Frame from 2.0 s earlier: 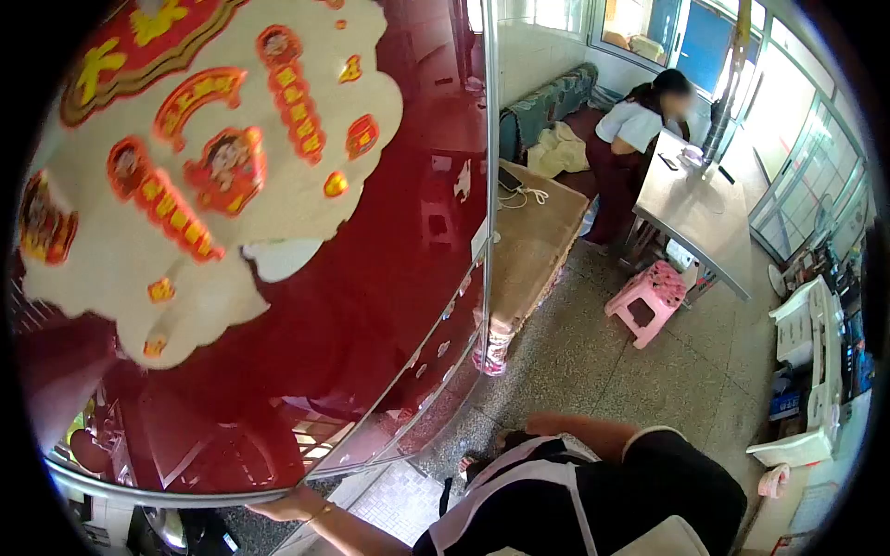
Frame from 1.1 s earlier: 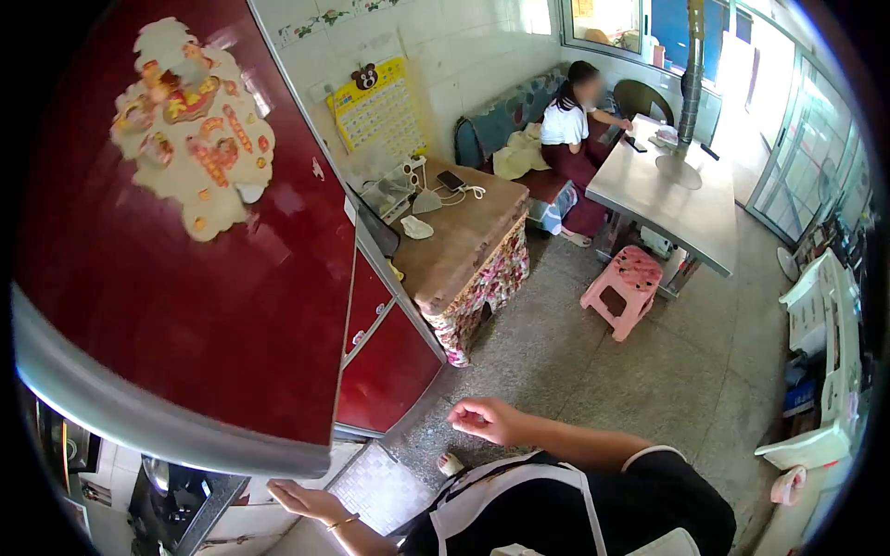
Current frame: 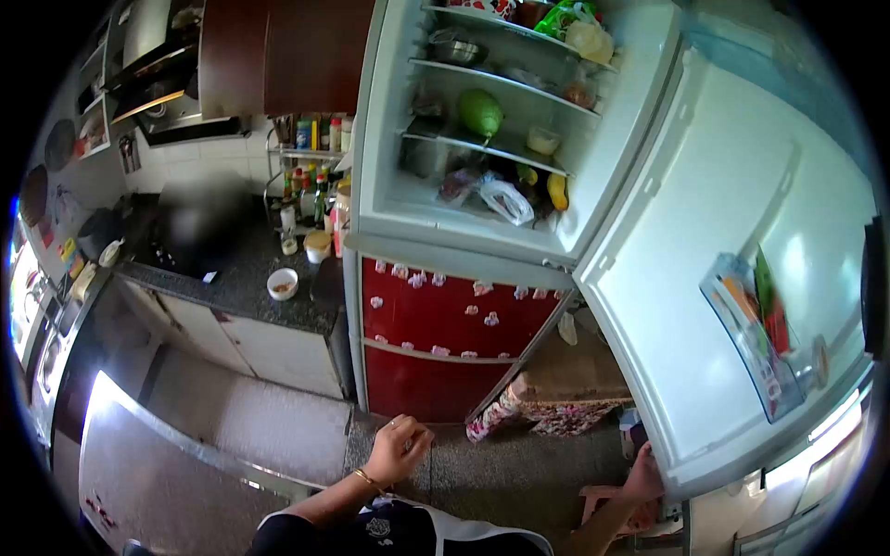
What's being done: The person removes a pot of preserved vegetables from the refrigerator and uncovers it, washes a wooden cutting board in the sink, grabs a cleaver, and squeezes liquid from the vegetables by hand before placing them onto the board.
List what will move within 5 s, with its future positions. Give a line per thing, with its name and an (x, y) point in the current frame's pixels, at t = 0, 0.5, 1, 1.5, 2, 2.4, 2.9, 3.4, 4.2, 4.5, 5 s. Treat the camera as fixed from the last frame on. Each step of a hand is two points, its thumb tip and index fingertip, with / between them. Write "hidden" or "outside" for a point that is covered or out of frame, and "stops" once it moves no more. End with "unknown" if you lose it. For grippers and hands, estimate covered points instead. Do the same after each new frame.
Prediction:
red upper refrigerator door: (744, 257) (742, 237) (677, 155) (677, 155) (677, 155) (677, 155) (677, 155) (677, 155) (677, 155) hidden hidden
plastic bag of produce: (487, 195) (487, 195) (485, 190) (501, 192) (529, 129) (519, 121) (523, 122) (523, 122) (523, 122) (523, 122) hidden
steel pot of preserved vegetables: (426, 157) (426, 157) (426, 157) (426, 157) (426, 157) (426, 157) (448, 165) (455, 170) (446, 178) (384, 245) (232, 469)
clear plastic cover: hidden hidden hidden (454, 143) (454, 143) (454, 143) (453, 158) (463, 163) (453, 159) (380, 225) (213, 465)
left hand: (428, 437)/(423, 437) (367, 348)/(362, 349) (371, 362)/(370, 364) (402, 341)/(398, 338) (408, 336)/(406, 337) (407, 273)/(406, 268) (426, 145)/(435, 140) (428, 151)/(432, 150) (406, 172)/(415, 177) (350, 270)/(347, 271) (232, 518)/(225, 510)
right hand: (678, 472)/(676, 447) (690, 419)/(688, 401) (487, 200)/(488, 177) (527, 173)/(523, 171) (547, 103)/(550, 111) (511, 133)/(532, 115) (508, 224)/(513, 208) (518, 233)/(521, 221) (499, 176)/(481, 163) (464, 234)/(438, 212) (268, 443)/(245, 421)

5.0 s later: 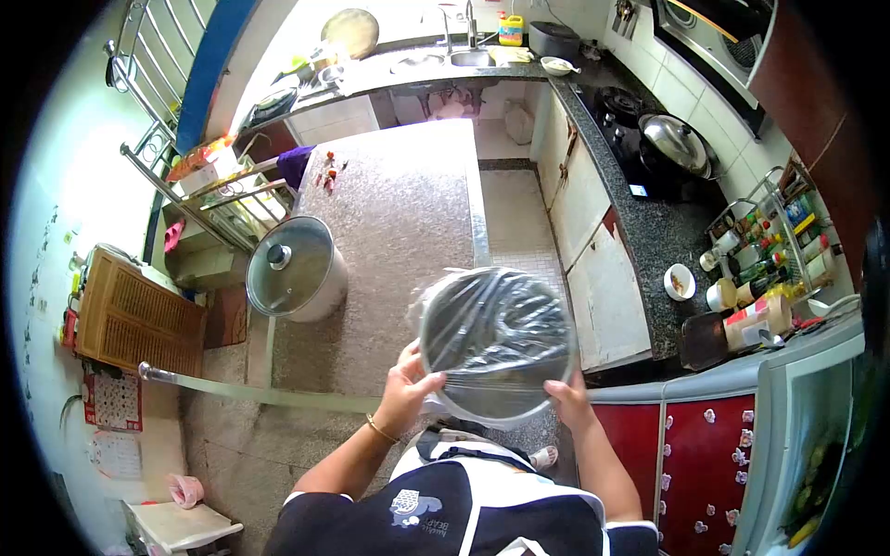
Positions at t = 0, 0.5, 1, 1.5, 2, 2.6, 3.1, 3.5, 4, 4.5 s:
steel pot of preserved vegetables: (496, 345) (429, 311) stops
clear plastic cover: (496, 336) (416, 295) (409, 293) (439, 270) (444, 255) (467, 259) stops
left hand: (443, 378)/(448, 363) (384, 369)/(370, 353) (372, 336)/(364, 334) (392, 235)/(393, 234) (376, 231)/(379, 230) (417, 437)/(421, 432) (426, 459)/(428, 457) (448, 436)/(450, 432) (561, 455)/(551, 455) (636, 521)/(633, 518)
right hand: (549, 386)/(557, 341) (452, 320)/(478, 274) (451, 360)/(448, 357) (495, 263)/(497, 259) (534, 277)/(545, 266) (521, 431)/(521, 433) (515, 450)/(515, 451) (521, 453)/(520, 452) (581, 523)/(574, 525) unknown

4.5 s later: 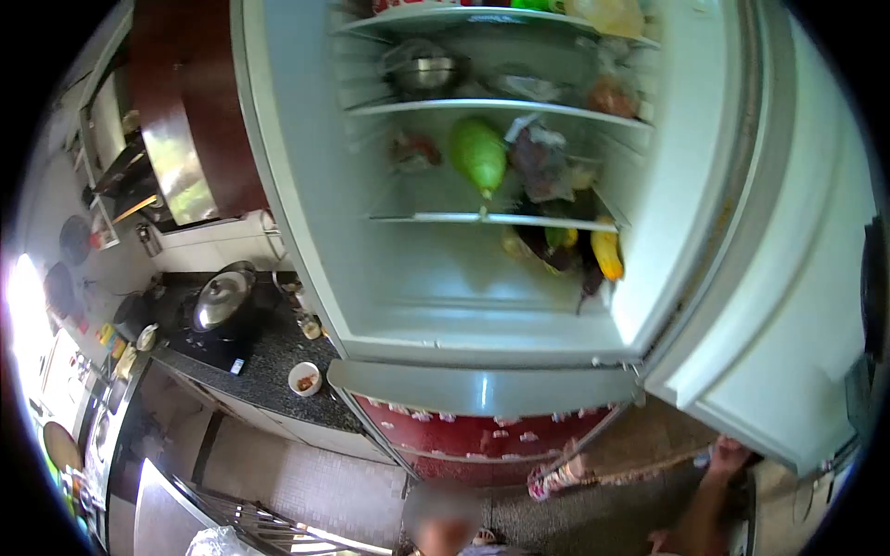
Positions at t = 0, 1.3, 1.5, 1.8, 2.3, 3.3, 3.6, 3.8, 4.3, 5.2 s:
red upper refrigerator door: (807, 271) hidden hidden hidden (447, 179) hidden hidden hidden hidden hidden
steel pot of preserved vegetables: outside outside outside outside outside outside outside outside (164, 526) (92, 457)
clear plastic cover: (216, 543) (216, 543) (216, 543) (216, 543) (216, 543) (216, 543) (216, 543) outside (139, 518) (95, 465)
left hand: (468, 527)/(462, 530) outside outside outside (318, 410)/(296, 375) (218, 499)/(208, 489) outside outside (177, 515)/(177, 512) (112, 427)/(113, 427)
right hand: (754, 438)/(746, 421) (710, 530)/(709, 515) outside outside (385, 549)/(384, 548) (256, 479)/(260, 483) (222, 520)/(228, 524) (210, 495)/(216, 500) (179, 440)/(183, 444) (124, 414)/(127, 416)

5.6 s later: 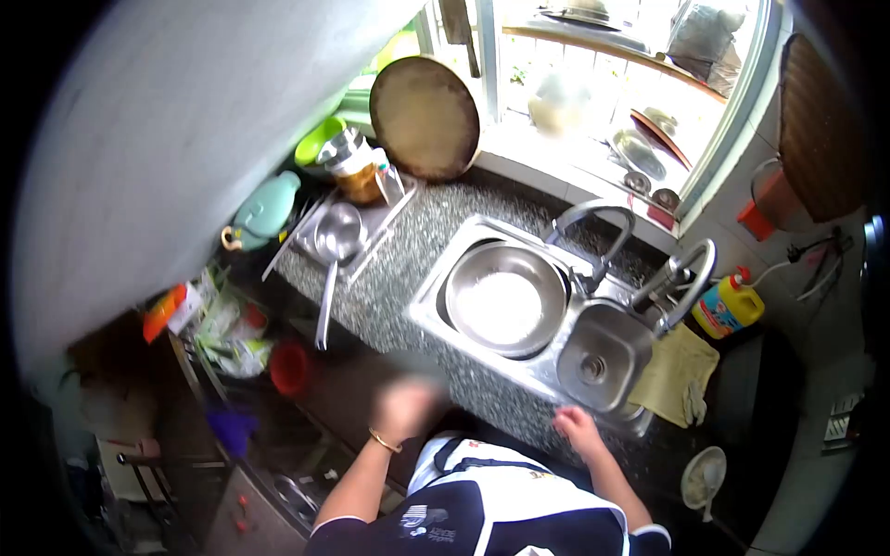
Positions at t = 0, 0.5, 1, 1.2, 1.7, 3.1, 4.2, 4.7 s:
round wooden cutting board: (424, 118) (429, 109) (458, 131) (449, 189) (472, 239) (468, 312) (477, 314) (478, 313)
left hand: (427, 394)/(428, 393) (442, 84)/(445, 57) (465, 105)/(462, 82) (414, 100)/(431, 97) (499, 157)/(476, 137) (398, 266)/(406, 277) (402, 269)/(402, 286) (403, 270)/(402, 286)
right hand: (558, 417)/(556, 414) (519, 365)/(516, 364) (491, 274)/(484, 280) (505, 248)/(475, 238) (510, 306)/(506, 298) (543, 272)/(547, 276) (508, 303)/(537, 284) (464, 260)/(487, 240)

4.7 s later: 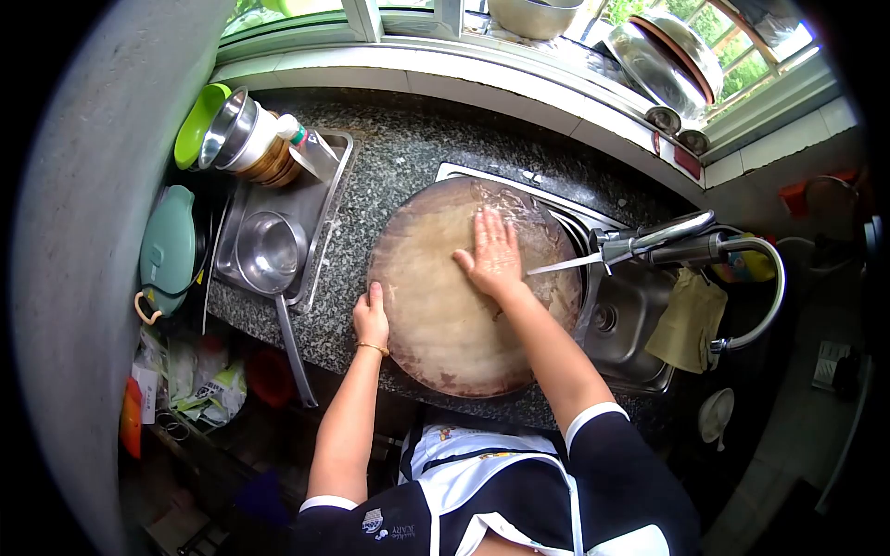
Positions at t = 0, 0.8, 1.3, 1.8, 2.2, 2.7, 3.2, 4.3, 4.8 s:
round wooden cutting board: (473, 286) (476, 317) (476, 318) (480, 320) (489, 324) (500, 323) (533, 327) (510, 294) (602, 397)
left hand: (376, 282)/(379, 296) (384, 362)/(394, 357) (357, 371)/(394, 350) (375, 368)/(398, 352) (383, 371)/(405, 352) (428, 379)/(434, 345) (472, 371)/(475, 332) (415, 185)/(433, 193) (517, 371)/(518, 334)
right hand: (458, 250)/(483, 213) (464, 257)/(484, 215) (433, 396)/(427, 351) (463, 285)/(475, 243) (482, 395)/(485, 344) (588, 309)/(594, 290) (613, 272)/(616, 270) (611, 353)/(594, 340) (686, 419)/(678, 409)

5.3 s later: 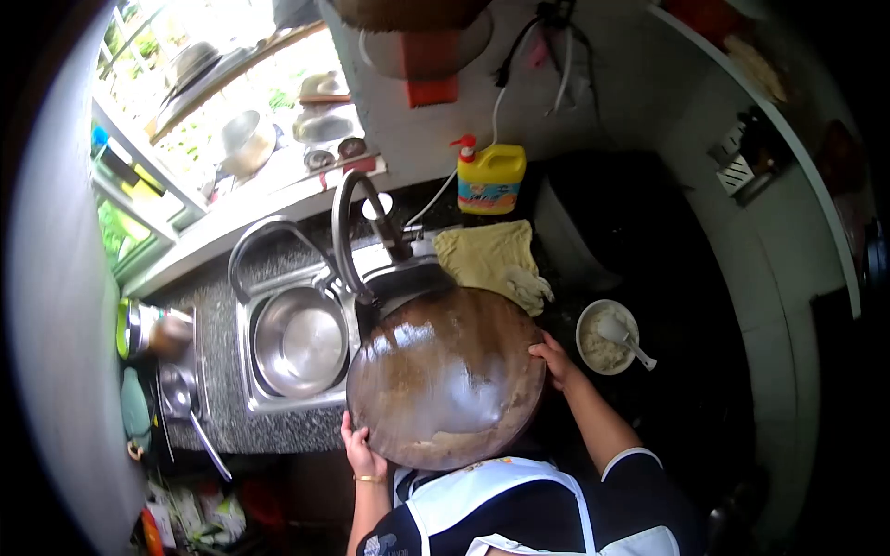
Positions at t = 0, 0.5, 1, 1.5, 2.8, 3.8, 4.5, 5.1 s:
round wooden cutting board: (446, 377) (452, 367) (451, 363) (451, 357) stops
stainless steel basin: (299, 342) (299, 342) (299, 342) (299, 342) (232, 349) (211, 205) (217, 133) (200, 132)
left hand: (366, 429)/(350, 409) (386, 416)/(362, 411) (400, 421)/(366, 416) (416, 432)/(371, 415) (229, 368)/(228, 369) (211, 247)/(216, 242) (225, 145)/(228, 148) (252, 166)/(251, 164)
right hand: (532, 347)/(527, 327) (529, 339)/(542, 309) (522, 340)/(530, 306) (499, 341)/(506, 308) (487, 347)/(486, 322) (487, 348)/(487, 322) (489, 352)/(491, 325) (469, 335)/(478, 325)

